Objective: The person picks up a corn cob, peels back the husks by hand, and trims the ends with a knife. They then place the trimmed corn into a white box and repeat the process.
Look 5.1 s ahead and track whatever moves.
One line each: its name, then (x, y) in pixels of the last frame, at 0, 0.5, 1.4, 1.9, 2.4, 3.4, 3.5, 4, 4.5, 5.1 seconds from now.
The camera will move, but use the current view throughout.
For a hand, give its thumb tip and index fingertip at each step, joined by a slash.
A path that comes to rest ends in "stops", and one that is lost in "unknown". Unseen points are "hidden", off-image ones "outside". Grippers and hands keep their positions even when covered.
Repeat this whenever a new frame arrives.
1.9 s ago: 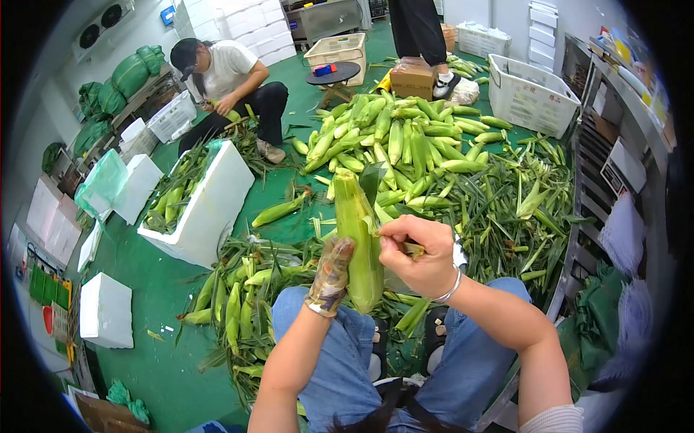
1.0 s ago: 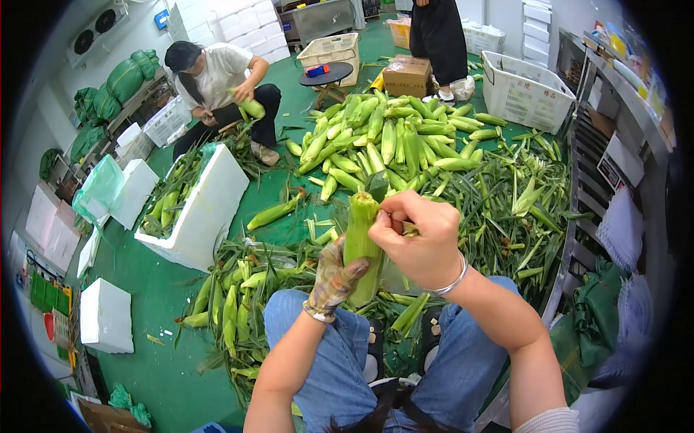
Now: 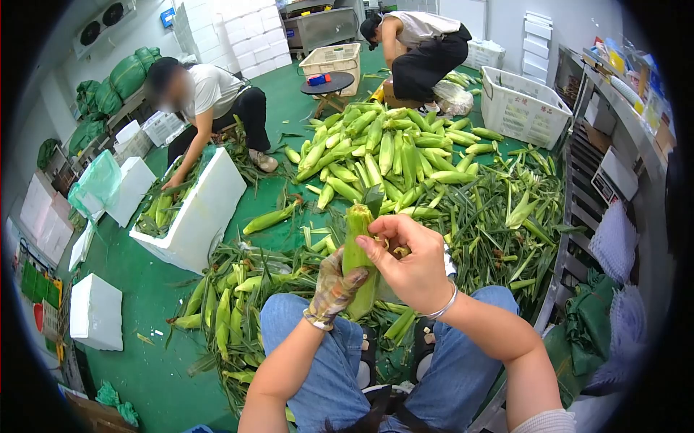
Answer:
green corn cob: (360, 260) (351, 257) (319, 246) (301, 238) (294, 249) (372, 305) (374, 302) (407, 258) hidden hidden
pale green corn husk: hidden hidden (344, 271) (381, 278) (480, 247) hidden hidden hidden hidden hidden
left hand: (368, 269)/(364, 244) (340, 262)/(363, 242) (291, 198)/(311, 204) (231, 194)/(250, 195) (225, 202)/(257, 205) (261, 182)/(266, 207) (242, 194)/(253, 217) (261, 303)/(262, 298) (294, 328)/(295, 333) (307, 331)/(296, 327)
right hand: (362, 242)/(376, 229) (369, 264)/(382, 246) (348, 281)/(352, 278) (421, 294)/(418, 290) (493, 227)/(498, 224) (395, 297)/(385, 282) (396, 290)/(386, 277) (410, 278)/(426, 263) (396, 153)/(402, 146) (446, 293)/(452, 280)

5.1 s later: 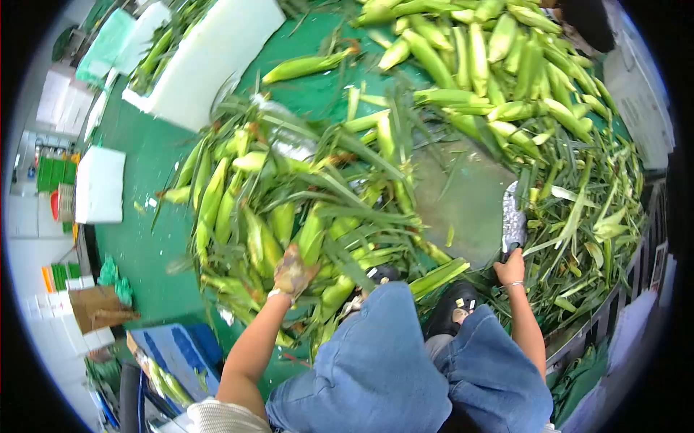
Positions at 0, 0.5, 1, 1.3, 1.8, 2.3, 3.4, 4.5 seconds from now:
steel cleaver with black handle: (512, 225) (505, 248) (464, 237) (513, 225) (523, 213) (505, 232) (489, 247) (493, 233)
green corn cob: (310, 238) (320, 234) (459, 229) (456, 226) (462, 224) (454, 223) (482, 63) (472, 44)
left hand: (310, 258)/(299, 246) (307, 288)/(312, 264) (456, 215)/(457, 224) (454, 244)/(446, 235) (463, 236)/(455, 215) (475, 218)/(459, 205) (463, 45)/(456, 42) (425, 207)/(415, 200)
right hand: (499, 265)/(513, 254) (498, 294)/(505, 295) (478, 291)/(492, 287) (511, 267)/(519, 270) (521, 247)/(525, 256) (500, 263)/(501, 275) (491, 289)/(496, 296) (489, 283)/(497, 294)

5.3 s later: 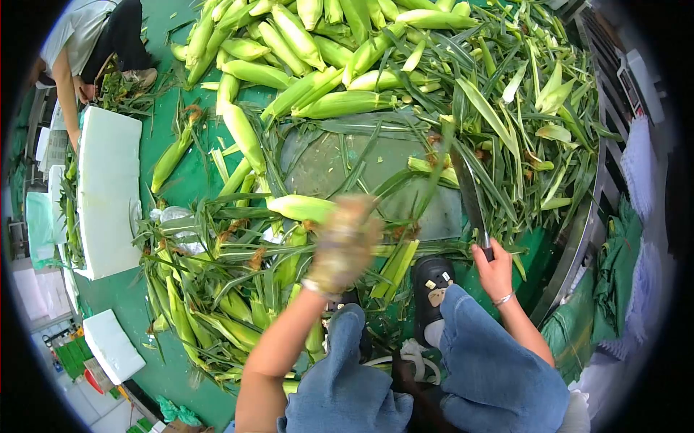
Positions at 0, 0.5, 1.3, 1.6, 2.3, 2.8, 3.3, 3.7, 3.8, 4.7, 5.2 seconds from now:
steel cleaver with black handle: (472, 200) (461, 142) (389, 127) (411, 178) (489, 129) (395, 170) stops
green corn cob: (317, 211) (355, 204) (348, 214) (337, 224) (335, 221) (334, 225) (315, 192) (306, 70) (360, 126) (360, 156) outside
long green husk leaf: hidden hidden hidden hidden hidden hidden hidden hidden hidden (444, 188) (502, 198)
left hand: (383, 227)/(374, 202) (365, 218)/(344, 203) (353, 232)/(336, 211) (342, 241)/(329, 218) (291, 212)/(327, 196) (278, 195)/(341, 202) (261, 162)/(302, 164) (256, 23)/(313, 30) (308, 55)/(375, 83) (294, 120)/(371, 122) outside
right hand: (476, 245)/(485, 256) (458, 224)/(473, 232) (423, 208)/(442, 211) (428, 213)/(441, 218) (474, 180)/(483, 177) (418, 214)/(431, 192) (542, 209)/(530, 221) (483, 192)/(496, 171) (444, 147)/(451, 128) (471, 168)/(479, 174) (479, 236)/(484, 214)

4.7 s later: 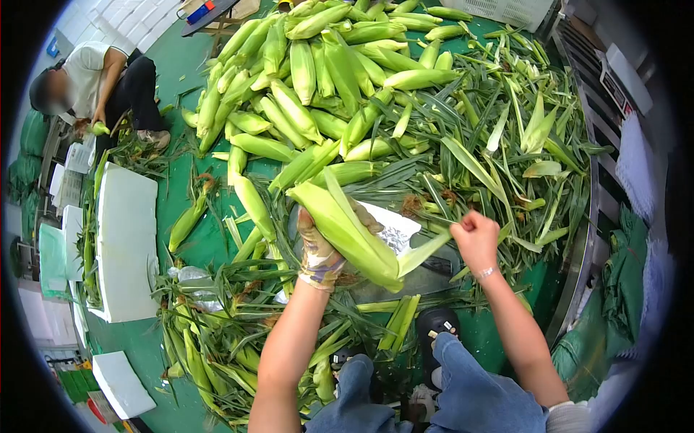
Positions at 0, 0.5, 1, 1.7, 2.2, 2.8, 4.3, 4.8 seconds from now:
steel cleaver with black handle: (396, 233) (396, 233) (384, 232) (410, 268) (457, 262) (400, 221) (367, 256) (464, 178)
green corn cob: (347, 236) (275, 70) hidden hidden hidden hidden hidden hidden
green corn cob: hidden hidden (294, 325) (292, 303) (366, 244) (359, 262) (352, 314) (301, 319)
long green husk leaf: (423, 253) (481, 252) (465, 281) (465, 281) (465, 281) (465, 281) hidden hidden
left hand: (291, 212)/(356, 204) (216, 83)/(244, 67) (274, 335)/(276, 337) (304, 300)/(284, 270) (367, 265)/(352, 247) (357, 288)/(343, 262) (373, 325)/(359, 289) (237, 302)/(248, 294)
right hand: (457, 225)/(465, 229) (472, 285)/(475, 264) (449, 269)/(443, 259) (437, 307)/(441, 306) (453, 314)/(464, 316) (421, 256)/(437, 260) (360, 300)/(361, 292) (481, 234)/(489, 230)

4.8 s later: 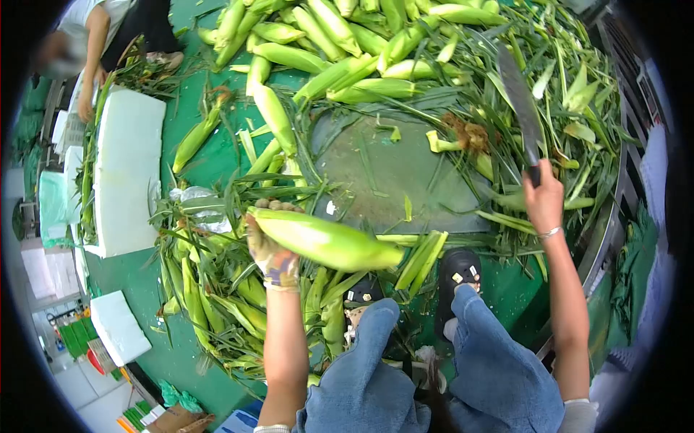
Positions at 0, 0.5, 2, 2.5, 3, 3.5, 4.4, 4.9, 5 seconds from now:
steel cleaver with black handle: (520, 108) (485, 121) (485, 121) (485, 121) (473, 153) (376, 248) (447, 156) (561, 98) (520, 121)
green corn cob: (325, 240) (378, 253) (394, 223) outside hidden hidden hidden hidden hidden
green corn cob: hidden hidden hidden hidden (331, 323) (294, 279) (373, 174) (381, 174) (383, 173)
left hand: (249, 215)/(264, 206) (329, 186)/(351, 195) (395, 203)/(411, 204) outside (329, 326)/(315, 322) (321, 306)/(297, 298) (351, 220)/(339, 217) (363, 195)/(354, 171) (362, 194)/(356, 174)
right hand: (527, 173)/(536, 171) (380, 262)/(392, 232) (455, 163)/(457, 149) (549, 139)/(564, 120) (473, 215)/(486, 202) (468, 266)/(473, 263) (453, 195)/(464, 196) (507, 169)/(516, 182) (472, 204)/(482, 206)

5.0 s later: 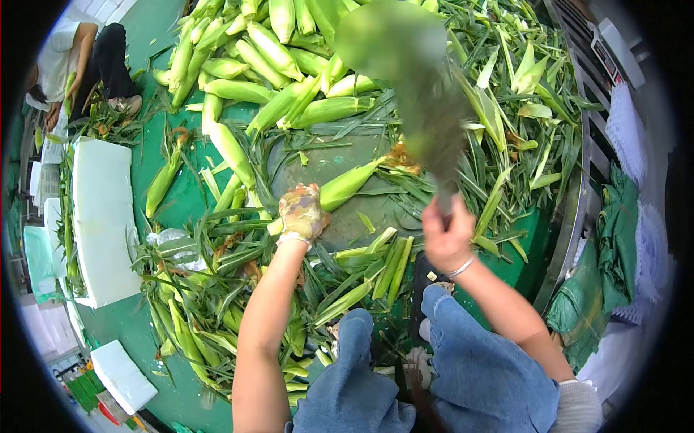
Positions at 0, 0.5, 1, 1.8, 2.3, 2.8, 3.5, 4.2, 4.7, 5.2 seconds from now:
steel cleaver with black handle: (436, 124) (392, 187) (405, 179) (431, 85) (406, 155) (403, 184) (347, 227) (418, 134) (405, 219) (432, 111)
green corn cob: (338, 191) (280, 163) hidden hidden hidden hidden hidden hidden hidden hidden
green corn cob: hidden (289, 299) (297, 289) (343, 187) (326, 210) (308, 201) (156, 6) hidden hidden hidden
green corn cob: hidden hidden hidden hidden hidden hidden hidden (185, 289) (164, 232) (328, 194)
left hand: (322, 214)/(312, 196) (279, 150)/(289, 147) (304, 303)/(288, 294) (346, 213)/(328, 185) (299, 192)/(310, 188) (258, 203)/(265, 204) (211, 189)/(227, 189) (199, 310)/(183, 298) (182, 244)/(170, 233) (256, 200)/(272, 194)
right hand: (421, 208)/(432, 208) (432, 215)/(442, 222) (445, 219)/(455, 223) (439, 192)/(450, 199) (427, 200)/(437, 211) (414, 223)/(424, 226) (403, 259)/(416, 258) (474, 149)/(487, 157) (466, 243)/(475, 253) (451, 201)/(457, 208)

